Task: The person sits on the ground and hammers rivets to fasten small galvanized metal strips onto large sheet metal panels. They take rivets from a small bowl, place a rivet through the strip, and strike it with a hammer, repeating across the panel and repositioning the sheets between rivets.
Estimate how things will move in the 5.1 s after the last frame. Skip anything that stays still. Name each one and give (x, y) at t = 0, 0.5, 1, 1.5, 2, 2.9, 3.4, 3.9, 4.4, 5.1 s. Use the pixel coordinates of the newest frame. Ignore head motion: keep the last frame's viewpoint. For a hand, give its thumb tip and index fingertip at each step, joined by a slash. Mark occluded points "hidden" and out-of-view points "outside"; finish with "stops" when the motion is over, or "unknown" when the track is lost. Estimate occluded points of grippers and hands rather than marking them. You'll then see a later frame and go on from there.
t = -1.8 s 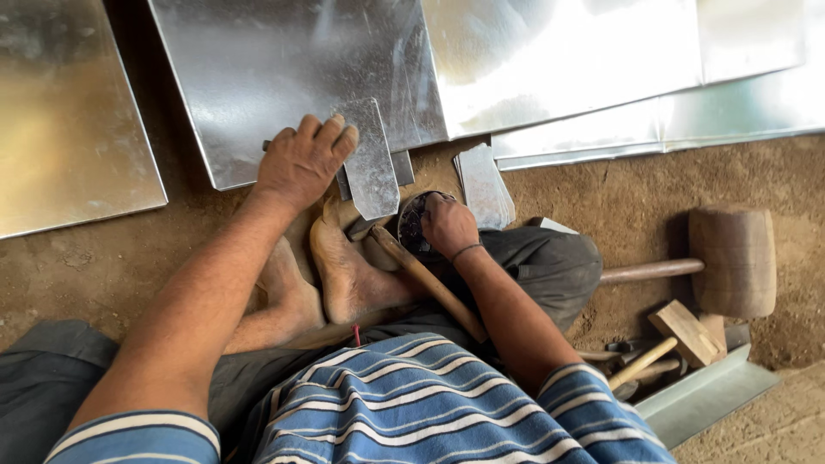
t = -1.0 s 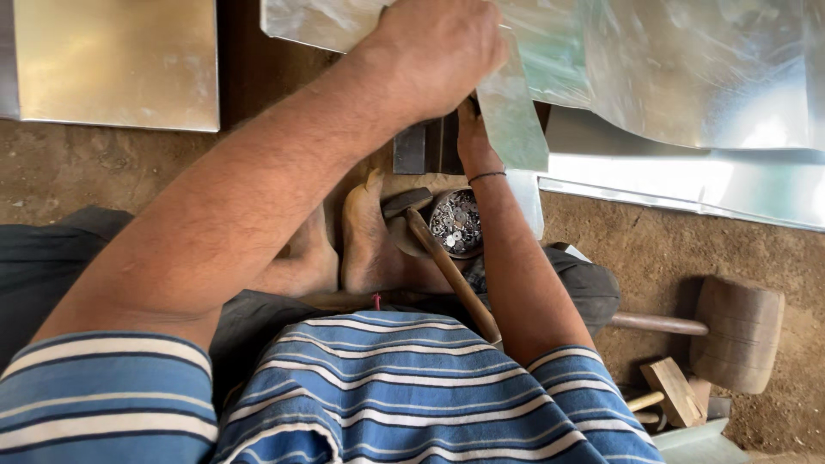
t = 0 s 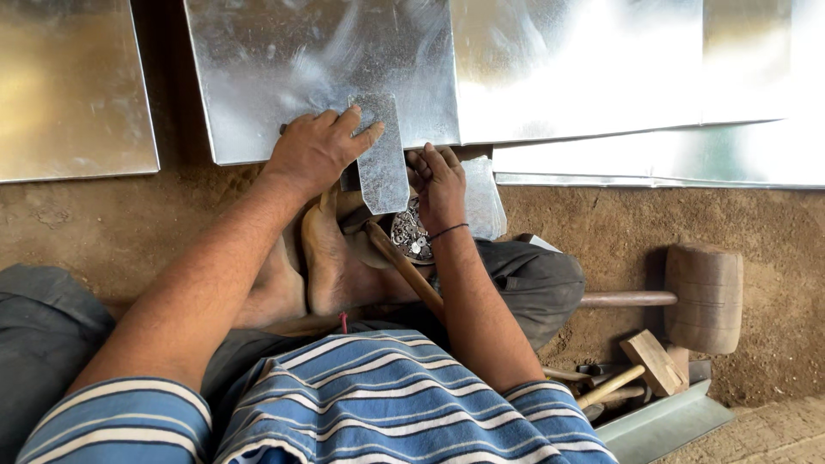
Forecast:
small galvanized metal strip: (380, 155) (382, 150) (368, 146) (361, 132) (352, 143) (366, 161) stops
steel hammer with wooden handle: (402, 264) (402, 264) (400, 263) (412, 228) (409, 126) (414, 135) (415, 135) (758, 38) (446, 160) (470, 155)
short steel rivet punch: (284, 129) (279, 135) (284, 135) (285, 132) (286, 129) (362, 102) (356, 66) (377, 79) stops
left hand: (345, 143)/(376, 123) (331, 147)/(373, 130) (332, 155)/(375, 133) (338, 142)/(375, 119) (347, 148)/(380, 128) (322, 151)/(362, 106) (367, 68)/(366, 66) (393, 86)/(384, 71) (388, 86)/(385, 69) (395, 83)/(386, 68)
right hand: (431, 142)/(426, 147) (426, 167)/(421, 174) (404, 282)/(405, 257) (427, 233)/(427, 209) (422, 155)/(424, 106) (423, 166)/(421, 121) (424, 165)/(426, 118) (609, 138)/(649, 75) (449, 198)/(455, 214) (464, 200)/(467, 212)

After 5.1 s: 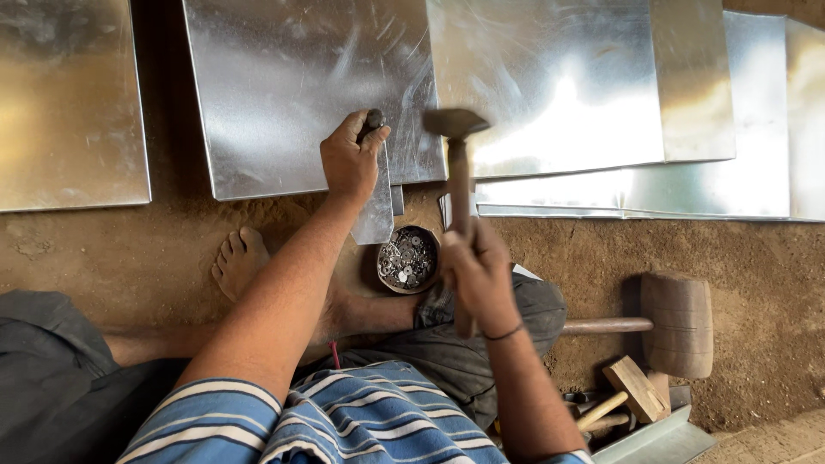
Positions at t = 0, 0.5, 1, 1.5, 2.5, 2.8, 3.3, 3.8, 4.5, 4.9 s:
steel hammer with wooden handle: (459, 193) (434, 197) (525, 205) (443, 232) (677, 335) (446, 180) (429, 199) (419, 196) (423, 191) (525, 174)
short steel rivet punch: (373, 122) (381, 137) (385, 135) (359, 190) (361, 192) (363, 190) (364, 193) (364, 193) (336, 133) (380, 127)
left hand: (388, 127)/(380, 114) (387, 134)/(384, 117) (393, 137)/(386, 126) (381, 194)/(364, 163) (380, 201)/(365, 171) (380, 199)/(363, 167) (385, 194)/(369, 170) (382, 196)/(365, 168) (358, 113)/(358, 134) (397, 138)/(391, 125)
right hand: (453, 234)/(455, 244) (438, 229)/(439, 243) (474, 234)/(463, 235) (437, 257)/(434, 269) (594, 282)/(552, 268) (456, 217)/(446, 244) (429, 228)/(422, 250) (419, 225)/(420, 245) (418, 221)/(417, 245) (488, 235)/(467, 248)

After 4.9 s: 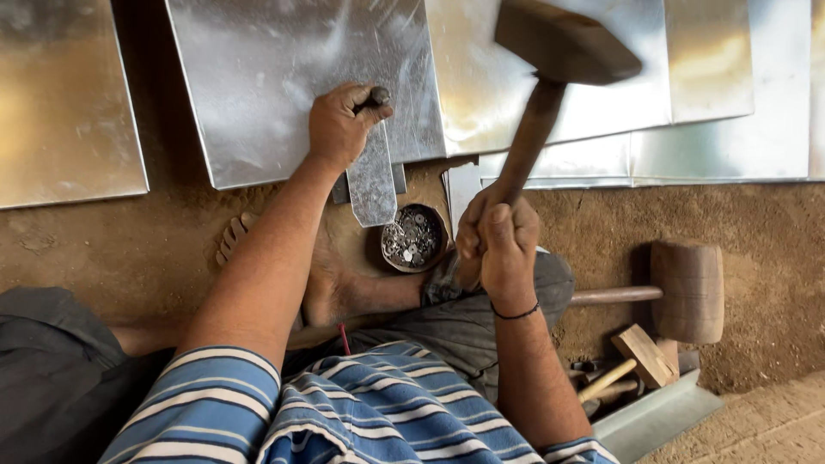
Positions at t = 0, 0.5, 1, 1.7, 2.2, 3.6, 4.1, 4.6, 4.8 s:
large creased sheet metal panel: (467, 77) (467, 77) (467, 77) (467, 77) (467, 77) (467, 77) (455, 38) (442, 34) (448, 43)
small galvanized metal strip: (371, 171) (371, 171) (371, 171) (371, 171) (371, 171) (371, 171) (370, 164) (405, 117) (392, 133)
steel hammer with wooden handle: (528, 142) (510, 147) (414, 159) (391, 296) (386, 288) stops
short steel rivet punch: (375, 99) (381, 103) (340, 71) (370, 91) (344, 154) (337, 160) (351, 138) (370, 106) (361, 124)
small metal rivet: (378, 115) (378, 115) (378, 115) (378, 115) (378, 115) (378, 115) (378, 109) (409, 56) (402, 73)
left hand: (394, 110)/(386, 97) (396, 111)/(392, 100) (362, 62)/(355, 64) (386, 106)/(359, 92) (360, 188)/(342, 150) (350, 212)/(335, 140) (318, 149)/(353, 136) (326, 103)/(348, 90) (324, 121)/(353, 110)
right hand: (491, 208)/(470, 222) (473, 198)/(459, 214) (415, 196)/(416, 217) (410, 326)/(427, 321) (411, 222)/(411, 228) (403, 225)/(401, 218) (402, 213)/(402, 207) (336, 107)/(345, 99) (346, 130)/(351, 121)

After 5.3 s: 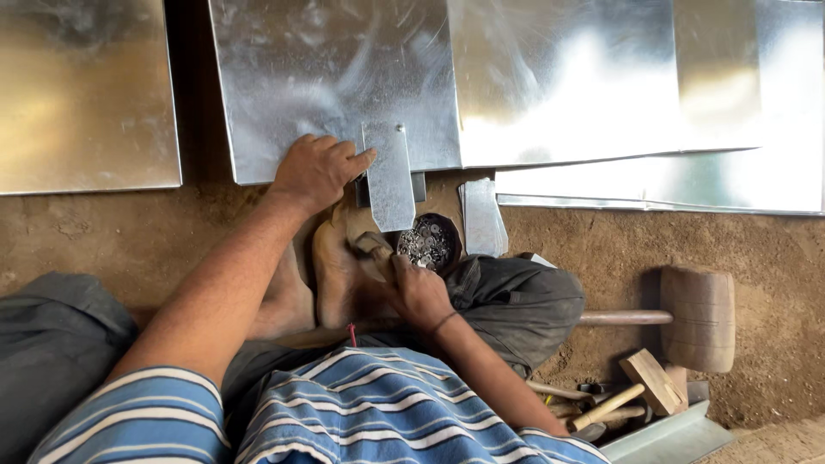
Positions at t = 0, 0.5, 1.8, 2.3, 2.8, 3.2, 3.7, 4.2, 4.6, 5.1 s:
steel hammer with wooden handle: (397, 277) (421, 173) (411, 169) (407, 159) (404, 165) (422, 202) (436, 163) (657, 244) (427, 199) (430, 186)
short steel rivet punch: hidden hidden hidden hidden hidden (362, 99) (377, 120) (370, 120) (339, 117) (355, 153)
left hand: (338, 163)/(371, 155) (344, 170)/(372, 155) (351, 170)/(372, 159) (351, 179)/(373, 161) (348, 178)/(375, 160) (377, 114)/(369, 102) (389, 130)/(381, 116) (385, 133)/(380, 122) (369, 121)/(353, 125) (372, 164)/(349, 154)
right hand: (386, 285)/(396, 257) (423, 186)/(433, 138) (411, 160)/(416, 121) (406, 172)/(412, 130) (401, 179)/(411, 133) (420, 223)/(421, 229) (439, 215)/(431, 209) (566, 242)/(554, 206) (435, 235)/(432, 249) (430, 207)/(434, 228)

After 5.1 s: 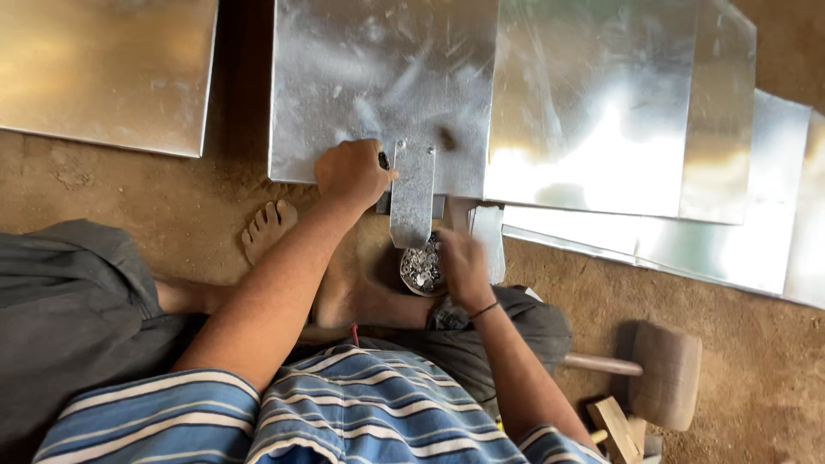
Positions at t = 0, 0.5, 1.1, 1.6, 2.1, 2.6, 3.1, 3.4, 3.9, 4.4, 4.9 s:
steel hammer with wooden handle: (455, 206) (687, 359) (473, 205) (585, 260) (478, 216) (464, 193) (480, 195) (454, 183) (439, 182) (463, 227) (489, 284)
short steel rivet punch: (383, 160) (383, 158) (382, 156) (383, 154) (401, 116) (402, 119) (377, 94) (377, 95) (380, 95) (386, 122) (394, 154)
left hand: (398, 174)/(376, 159) (395, 177)/(374, 162) (396, 178)/(372, 164) (397, 177)/(374, 162) (419, 131)/(413, 120) (415, 129)/(413, 121) (400, 97)/(401, 101) (397, 93)/(397, 92) (402, 92)/(400, 94) (403, 119)/(397, 107) (391, 206)/(391, 159)
right hand: (448, 226)/(446, 245) (574, 284)/(551, 272) (484, 241)/(485, 230) (494, 230)/(488, 231) (481, 259)/(473, 272) (471, 236)/(464, 252) (476, 234)/(466, 247) (458, 218)/(454, 236) (448, 217)/(445, 238) (463, 259)/(459, 273) (477, 286)/(488, 271)

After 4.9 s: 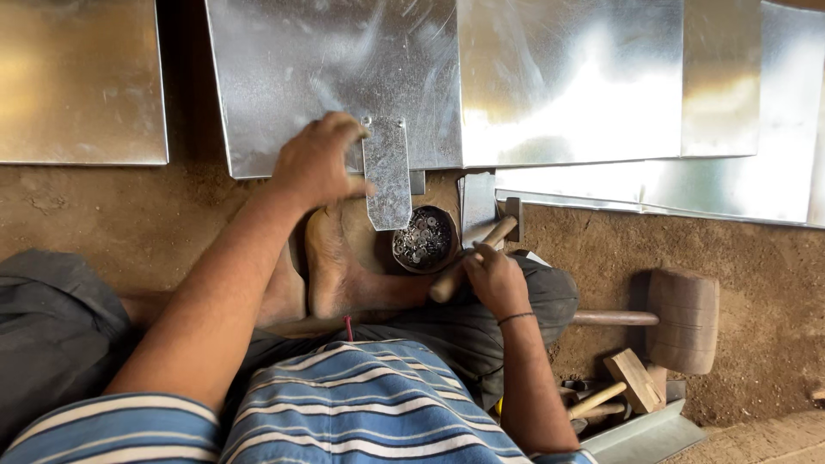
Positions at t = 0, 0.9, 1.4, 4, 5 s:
small galvanized metal strip: (387, 174) (398, 156) (393, 112) (379, 93) (379, 93)
steel hammer with wooden handle: (480, 251) (459, 239) (459, 239) (432, 183) (482, 239)
left hand: (366, 186)/(358, 136) (369, 172)/(371, 148) (383, 132)/(357, 120) (410, 18)/(405, 7) outside
right hand: (467, 256)/(477, 239) (399, 157)/(409, 138) (407, 143)/(423, 110) (431, 205)/(427, 224) (473, 247)/(479, 221)

